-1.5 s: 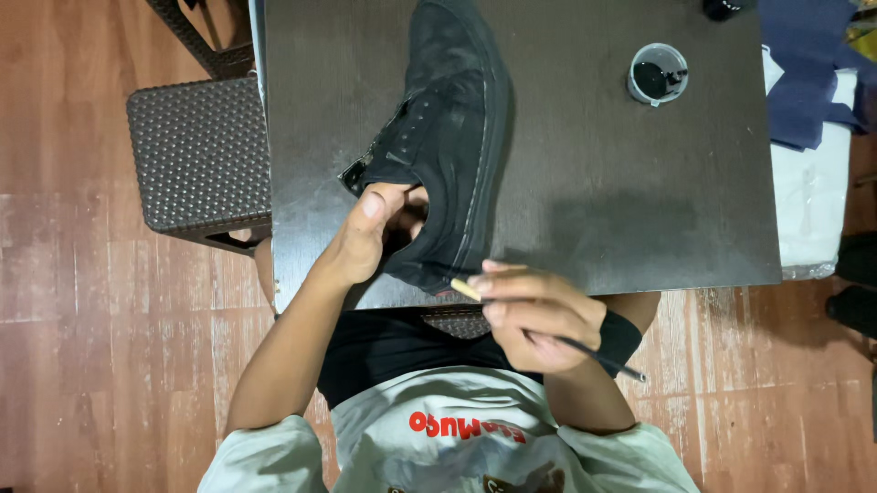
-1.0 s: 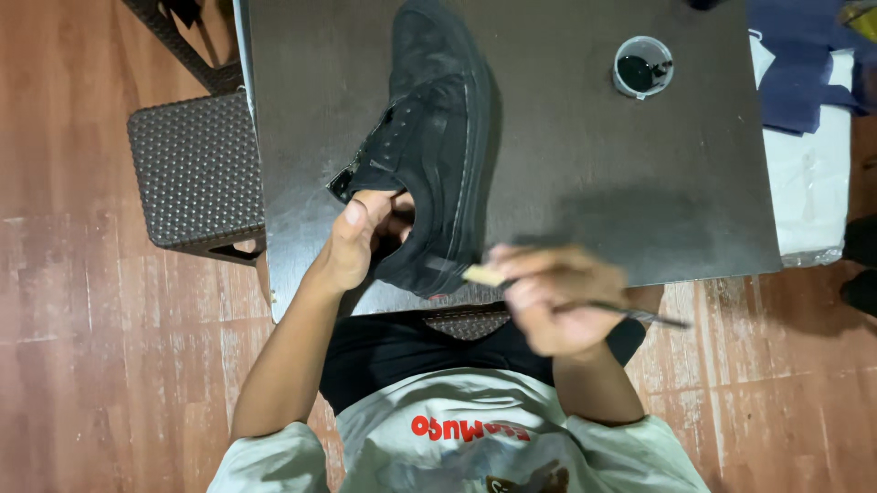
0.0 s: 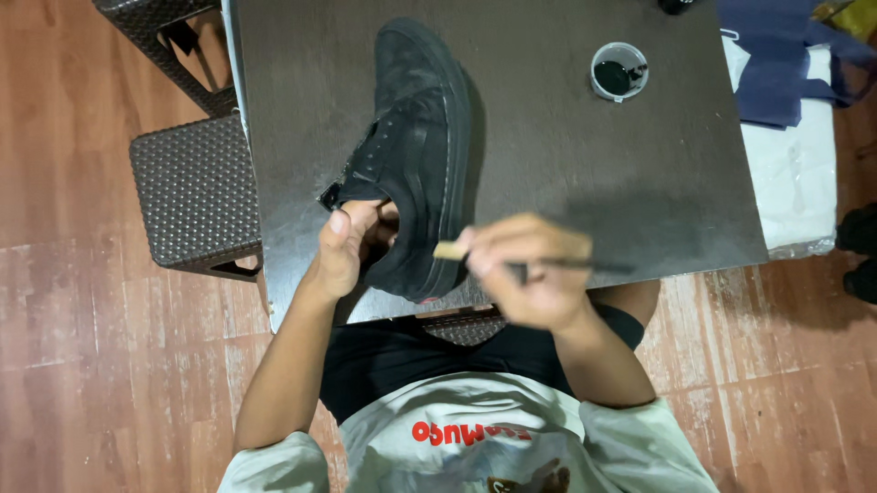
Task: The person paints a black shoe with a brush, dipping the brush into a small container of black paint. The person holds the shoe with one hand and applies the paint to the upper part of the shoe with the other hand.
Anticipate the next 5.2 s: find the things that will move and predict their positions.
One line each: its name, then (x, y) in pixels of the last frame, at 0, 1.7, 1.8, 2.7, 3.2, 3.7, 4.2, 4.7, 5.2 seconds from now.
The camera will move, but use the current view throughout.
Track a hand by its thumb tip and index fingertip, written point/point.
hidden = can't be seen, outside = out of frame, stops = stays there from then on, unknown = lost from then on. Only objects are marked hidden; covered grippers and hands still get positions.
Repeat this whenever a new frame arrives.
black sneaker: (414, 160) (407, 104) (408, 104) (416, 113) (430, 47) (418, 108) (427, 73) (426, 71) (423, 66)
thin black paintbrush: (521, 259) (784, 198) (780, 202) (756, 84) (704, 70) (706, 74) (720, 79) (724, 73) (723, 86)
left hand: (338, 211)/(410, 176) (487, 199)/(441, 142) (485, 200)/(453, 149) (443, 248)/(419, 173) (395, 94)/(423, 39) (458, 126)/(469, 99) (440, 167)/(460, 102) (408, 159)/(457, 100) (413, 152)/(454, 98)
right hand: (468, 258)/(476, 265) (787, 190)/(774, 191) (792, 194)/(756, 195) (757, 86)/(759, 87) (684, 68)/(684, 69) (689, 73)/(697, 72) (708, 78)/(713, 75) (697, 67)/(703, 68) (705, 84)/(713, 82)

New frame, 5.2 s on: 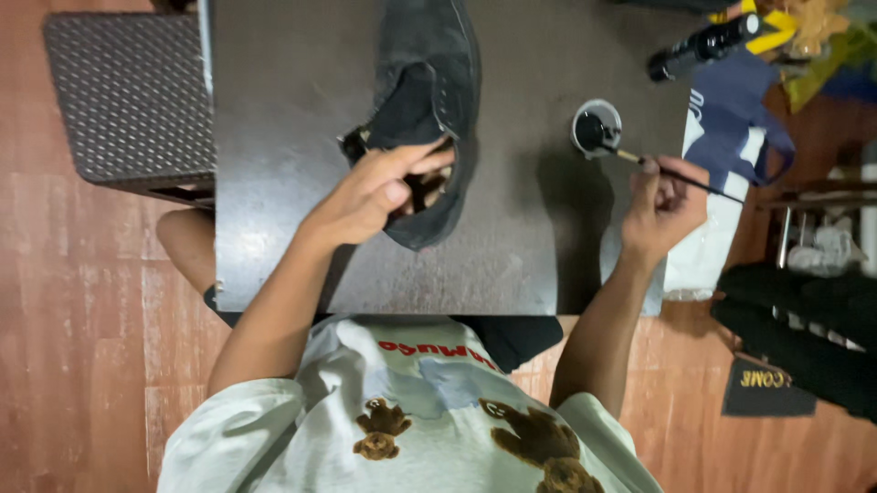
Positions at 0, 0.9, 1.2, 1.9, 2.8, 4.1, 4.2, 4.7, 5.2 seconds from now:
thin black paintbrush: (671, 173) (510, 285) (515, 287) (535, 270) (519, 283) (538, 261) (532, 257) (534, 243) (524, 246)
left hand: (397, 191)/(444, 134) (399, 180)/(443, 134) (410, 181)/(447, 129) (421, 184)/(453, 128) (406, 185)/(448, 131) stops
right hand: (659, 166)/(665, 165) (483, 277)/(503, 287) (489, 278)/(510, 287) (505, 264)/(524, 274) (497, 268)/(515, 284) (511, 251)/(530, 260) (502, 247)/(521, 256) (509, 234)/(528, 237) (495, 237)/(514, 239)

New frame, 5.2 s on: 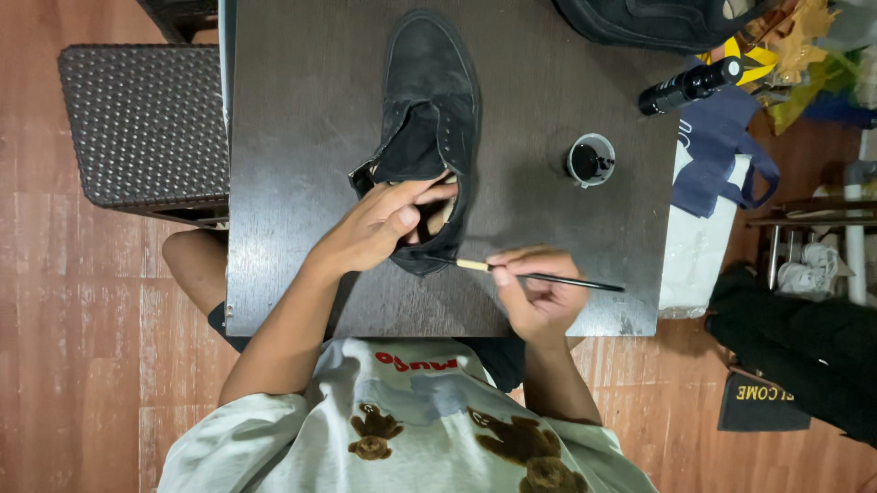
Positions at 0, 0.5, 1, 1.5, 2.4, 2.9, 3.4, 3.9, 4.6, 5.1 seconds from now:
thin black paintbrush: (526, 274) (526, 270) (517, 282) (527, 292) (547, 284) (553, 256) (541, 264) (563, 255) (659, 206) (657, 206)
left hand: (410, 214)/(448, 162) (414, 213)/(450, 164) (413, 214)/(448, 163) (415, 214)/(449, 165) (413, 211)/(449, 162) (409, 213)/(449, 164) (410, 212)/(448, 169) (422, 202)/(449, 163) (377, 209)/(404, 198) (383, 206)/(400, 174)
right hand: (499, 264)/(517, 267) (492, 263)/(510, 264) (488, 278)/(504, 281) (489, 282)/(505, 289) (510, 270)/(524, 280) (526, 253)/(537, 260) (511, 251)/(524, 256) (538, 246)/(547, 250) (652, 199)/(652, 198) (640, 195)/(642, 195)

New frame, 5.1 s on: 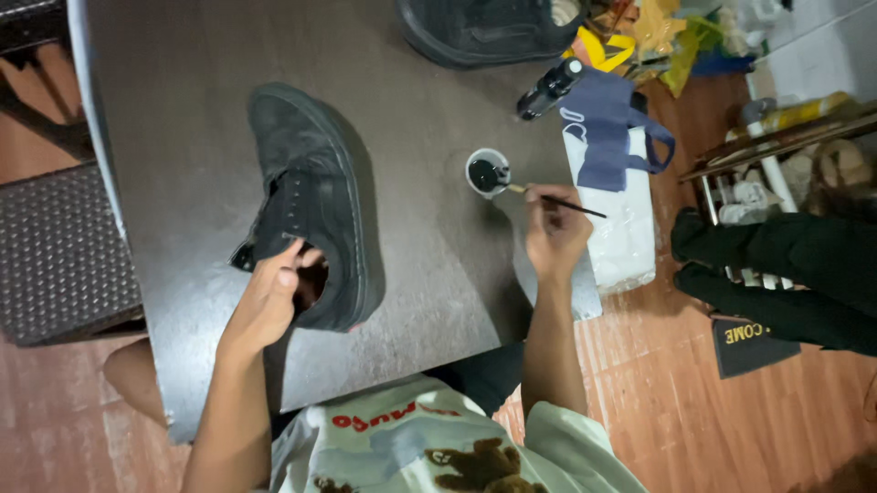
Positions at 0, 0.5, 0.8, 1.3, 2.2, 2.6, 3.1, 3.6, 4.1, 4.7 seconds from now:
black sneaker: (312, 208) (339, 217) stops
thin black paintbrush: (551, 199) (526, 262) (470, 301) (463, 287) (457, 284) (454, 281) (441, 288) (442, 291) (452, 308) (440, 313)
left hand: (294, 271)/(312, 233) (285, 306)/(345, 255) (297, 301)/(344, 243) (300, 299)/(351, 238) (317, 293)/(359, 241) (313, 292)/(356, 244) (317, 291)/(359, 257) (320, 290)/(358, 258) (311, 289)/(351, 243) (305, 288)/(345, 243)
right hand: (533, 193)/(535, 193) (516, 252)/(536, 261) (444, 302)/(467, 303) (430, 287)/(448, 288) (417, 284)/(431, 289) (413, 283)/(428, 286) (395, 286)/(408, 290) (403, 284)/(414, 290) (410, 297)/(417, 310) (404, 302)/(405, 312)

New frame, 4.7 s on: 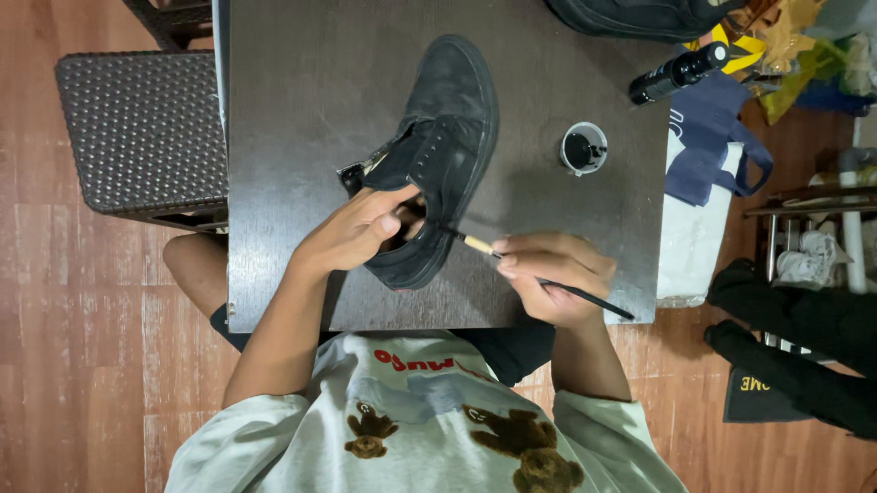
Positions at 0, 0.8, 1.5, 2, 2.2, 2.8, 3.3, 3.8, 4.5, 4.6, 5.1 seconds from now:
black sneaker: (434, 162) (430, 162) (429, 160) (430, 158) (429, 159) (432, 161) (420, 163) (390, 141) (386, 207) (391, 215) (386, 190)
thin black paintbrush: (534, 271) (536, 274) (515, 292) (518, 285) (519, 285) (527, 277) (611, 245) (624, 264) (592, 272) (595, 272) (606, 270)
left hand: (392, 218)/(431, 185) (381, 216)/(409, 184) (385, 220)/(413, 188) (390, 218)/(420, 184) (385, 215)/(418, 183) (394, 220)/(420, 183) (323, 221)/(409, 158) (189, 226)/(341, 158) (200, 275)/(340, 256) (209, 258)/(347, 251) (227, 157)/(354, 189)
right hand: (499, 252)/(499, 262) (498, 257)/(493, 261) (483, 273)/(476, 278) (481, 272)/(474, 279) (474, 278)/(470, 285) (491, 269)/(488, 273) (619, 241)/(618, 240) (621, 255)/(625, 250) (589, 265)/(596, 261) (593, 267)/(599, 262) (608, 266)/(613, 262)

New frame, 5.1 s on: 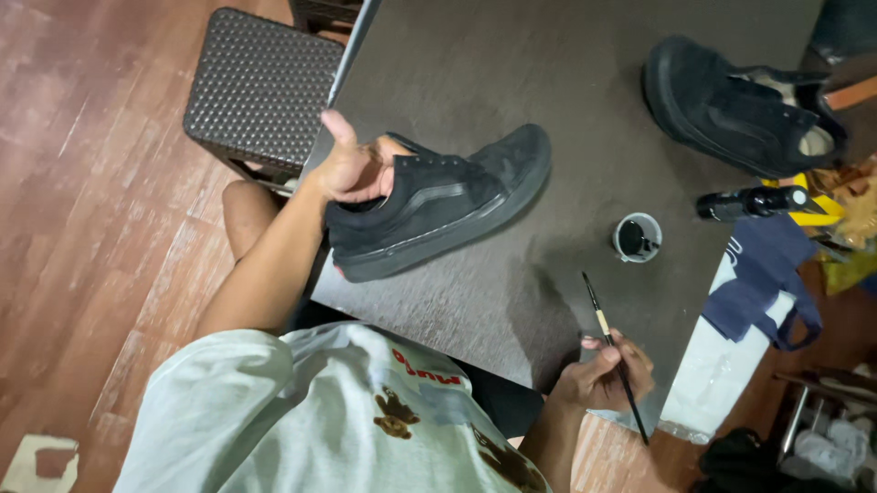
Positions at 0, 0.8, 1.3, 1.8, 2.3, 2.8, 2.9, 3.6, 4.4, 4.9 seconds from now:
black sneaker: (438, 203) (440, 205) (441, 210) (442, 212) (470, 227) (486, 201) (489, 186) (469, 193) (459, 192) (480, 178)
thin black paintbrush: (615, 356) (618, 360) (619, 362) (620, 347) (617, 348) (667, 348) (684, 345) (690, 305) (672, 301) (723, 350)
left hand: (320, 121)/(411, 191) (332, 122)/(399, 195) (337, 131)/(391, 201) (343, 140)/(396, 204) (430, 317)/(471, 273) (435, 291)/(475, 256) (433, 279)/(473, 246) (425, 253)/(472, 227) (400, 247)/(465, 211) (433, 171)/(455, 158)
right hand: (619, 353)/(626, 352) (623, 355)/(629, 352) (616, 363)/(623, 353) (615, 344)/(628, 339) (615, 355)/(623, 342) (658, 339)/(657, 347) (676, 334)/(673, 346) (687, 290)/(689, 300) (662, 277)/(668, 285) (735, 375)/(741, 378)

